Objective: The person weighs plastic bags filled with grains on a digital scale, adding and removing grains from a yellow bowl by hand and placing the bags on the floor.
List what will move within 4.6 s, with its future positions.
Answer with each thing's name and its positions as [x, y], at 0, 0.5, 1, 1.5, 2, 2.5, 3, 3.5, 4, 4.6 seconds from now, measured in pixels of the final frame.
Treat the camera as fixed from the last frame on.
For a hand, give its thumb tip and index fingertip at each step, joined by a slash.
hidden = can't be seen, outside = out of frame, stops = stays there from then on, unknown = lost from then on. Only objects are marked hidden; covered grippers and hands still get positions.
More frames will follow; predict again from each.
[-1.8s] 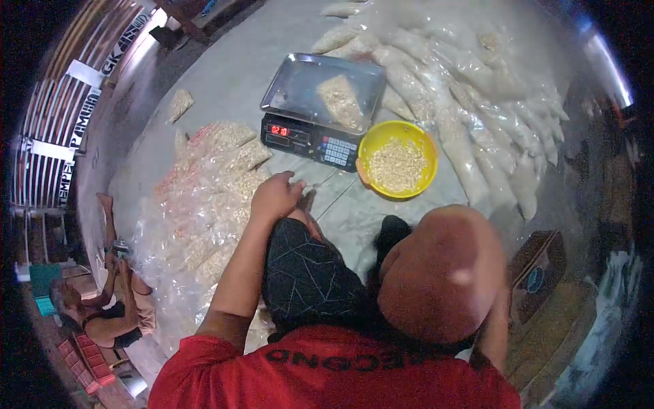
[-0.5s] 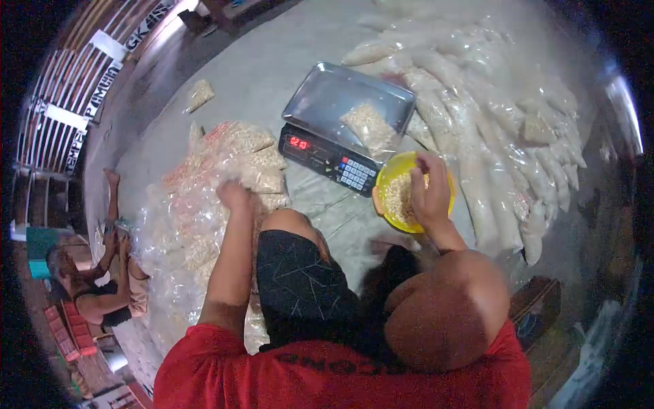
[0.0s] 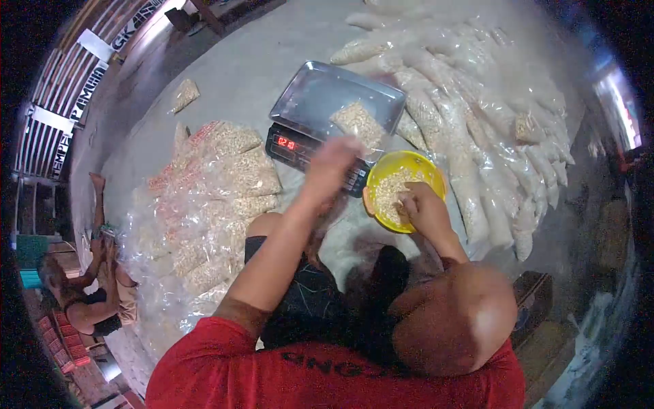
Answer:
small clear bag of grains: hidden hidden hidden hidden [480, 183] [443, 113] [470, 174] [464, 181] stops
left hand: [346, 152]/[344, 146] [382, 179]/[381, 140] [327, 171]/[316, 148] [353, 187]/[351, 161] [374, 155]/[376, 140] [401, 230]/[398, 222] [403, 240]/[397, 238] [394, 206]/[386, 210] [385, 177]/[373, 167] [383, 166]/[380, 153]
right hand: [405, 199]/[409, 189] [434, 210]/[437, 201] [440, 320]/[450, 301] [464, 308]/[466, 307] [495, 178]/[495, 185] [447, 82]/[448, 95] [492, 150]/[496, 153] [401, 207]/[401, 203] [412, 185]/[406, 180] [411, 166]/[400, 164]

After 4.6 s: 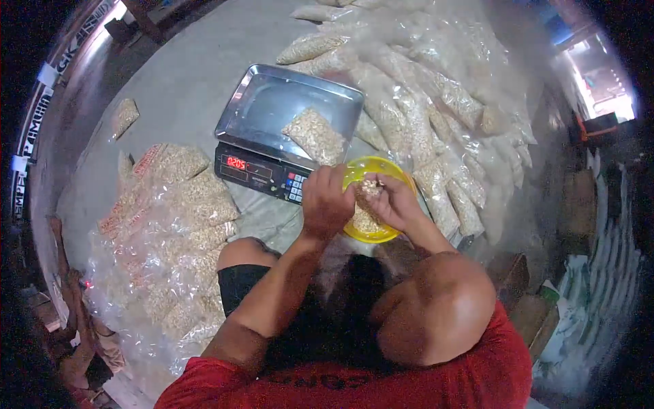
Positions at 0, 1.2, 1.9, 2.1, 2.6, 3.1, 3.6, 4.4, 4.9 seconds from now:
small clear bag of grains: [315, 135] [316, 135] [320, 137] [316, 138] [309, 132] [263, 192] [215, 233] hidden hidden
small clear bag of grains: [430, 179] [430, 179] [430, 179] [434, 177] [438, 165] [319, 127] [324, 130] stops
left hand: [349, 182]/[344, 169] [336, 173]/[335, 167] [334, 183]/[329, 171] [358, 207]/[355, 197] [334, 173]/[340, 151] [238, 171]/[238, 165] [191, 229]/[187, 230] [331, 156]/[341, 130] [342, 178]/[368, 160]
right hand: [377, 176]/[365, 174] [351, 155]/[343, 151] [399, 192]/[403, 180] [450, 154]/[465, 147] [465, 126]/[464, 125] [340, 159]/[344, 145] [402, 247]/[398, 239] [419, 271]/[422, 262] [412, 331]/[421, 315]

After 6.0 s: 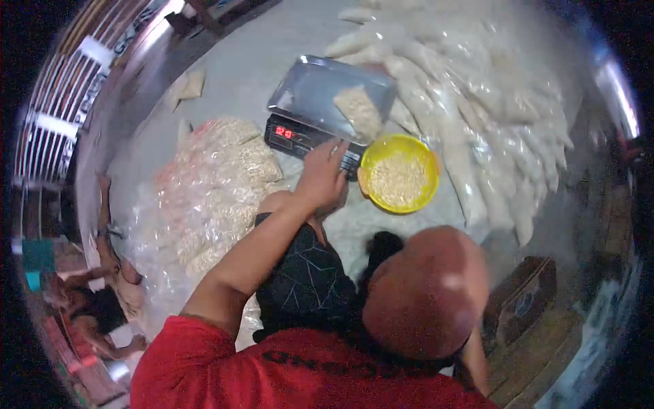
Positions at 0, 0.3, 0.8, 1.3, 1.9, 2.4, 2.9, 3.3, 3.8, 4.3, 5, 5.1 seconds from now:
small clear bag of grains: [358, 109] [353, 101] [263, 179] hidden hidden hidden [256, 226] stops
small clear bag of grains: hidden [474, 216] [354, 94] [349, 115] stops
small clear bag of grains: hidden hidden hidden [432, 335] [428, 335] [490, 257] [490, 144] [409, 109] hidden hidden [476, 138] [476, 138]
left hand: [343, 171]/[346, 139] [358, 137]/[372, 117] [241, 132]/[248, 124] [246, 194]/[246, 187] [295, 194]/[288, 177] [305, 193]/[299, 183] [315, 220]/[319, 213] [309, 220]/[311, 213] [306, 222]/[303, 209] [309, 223]/[301, 206] [382, 142]/[375, 138] [380, 141]/[376, 137]
right hand: [436, 277]/[439, 274] [495, 209]/[495, 213] [392, 100]/[383, 103] [457, 314]/[466, 311] [438, 331]/[443, 331] [499, 254]/[499, 246] [510, 128]/[512, 122] [422, 86]/[419, 77] [385, 192]/[373, 182] [398, 171]/[393, 171] [400, 150]/[392, 154] [398, 148]/[389, 152]

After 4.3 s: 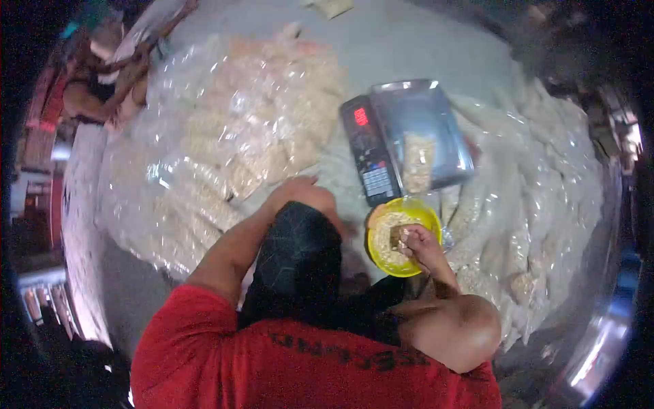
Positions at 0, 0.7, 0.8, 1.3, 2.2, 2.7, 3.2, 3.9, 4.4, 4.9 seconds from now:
left hand: [309, 203]/[316, 184] [419, 210]/[418, 203] [418, 208]/[419, 202] [419, 199]/[419, 192] [423, 190]/[422, 187] [424, 190]/[423, 181] [428, 197]/[429, 186] [333, 208]/[327, 194] [348, 209]/[336, 200] [351, 213]/[339, 205]
right hand: [406, 237]/[403, 233] [423, 226]/[415, 222] [423, 224]/[415, 219] [432, 215]/[424, 206] [449, 181]/[438, 179] [436, 225]/[434, 219] [425, 247]/[425, 239] [402, 255]/[408, 246] [399, 248]/[406, 232] [394, 248]/[397, 241]

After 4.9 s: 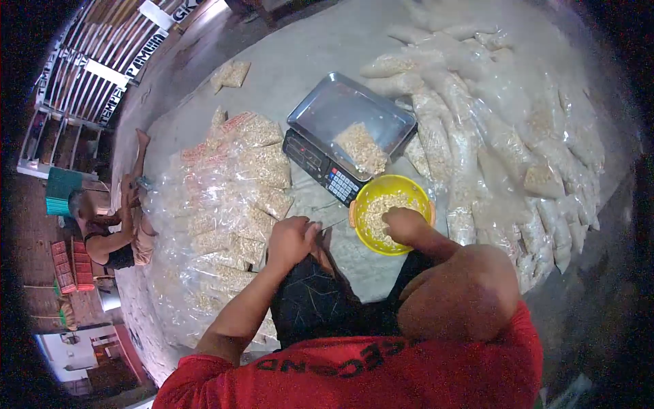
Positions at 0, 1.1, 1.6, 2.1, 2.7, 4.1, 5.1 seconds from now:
small clear bag of grains: [361, 147] [361, 147] [361, 147] [361, 147] [361, 147] [262, 120] [257, 121]
left hand: [317, 226]/[308, 225] [352, 132]/[330, 112] [317, 224]/[302, 198] [308, 249]/[301, 238] [338, 223]/[342, 204] [249, 123]/[245, 125] [280, 158]/[273, 141]
right hand: [389, 230]/[389, 223] [386, 229]/[387, 218] [388, 218]/[387, 211] [387, 223]/[385, 206] [383, 234]/[382, 215] [385, 229]/[375, 216] [376, 180]/[359, 186]

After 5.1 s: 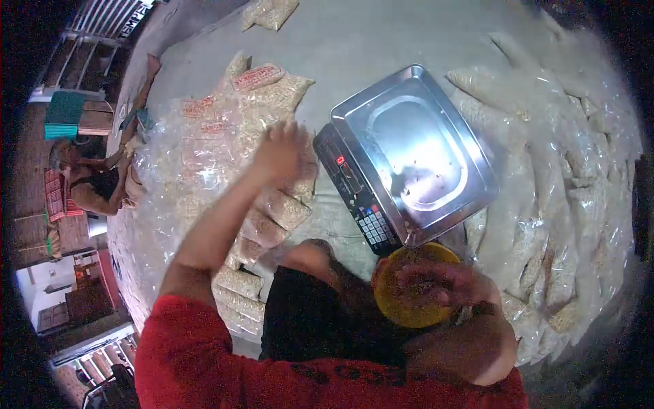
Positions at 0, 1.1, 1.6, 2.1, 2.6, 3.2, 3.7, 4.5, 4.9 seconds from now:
small clear bag of grains: hidden [511, 328] [497, 298] [482, 270] [510, 258] [414, 169] stops
small clear bag of grains: hidden hidden hidden hidden hidden hidden [490, 276] [489, 256] [493, 270]
left hand: [307, 157]/[302, 128] [281, 231]/[284, 213] [304, 282]/[307, 266] [310, 285]/[314, 269] [313, 286]/[317, 270] [313, 290]/[316, 274] [313, 291]/[315, 275] [313, 291]/[315, 276] [305, 292]/[306, 276]
right hand: [431, 300]/[405, 274] [469, 287]/[473, 284] [473, 262]/[475, 258] [486, 262]/[493, 261] [533, 254]/[543, 247] [468, 261]/[477, 261] [491, 276]/[495, 274] [513, 283]/[515, 278] [536, 291]/[544, 284]

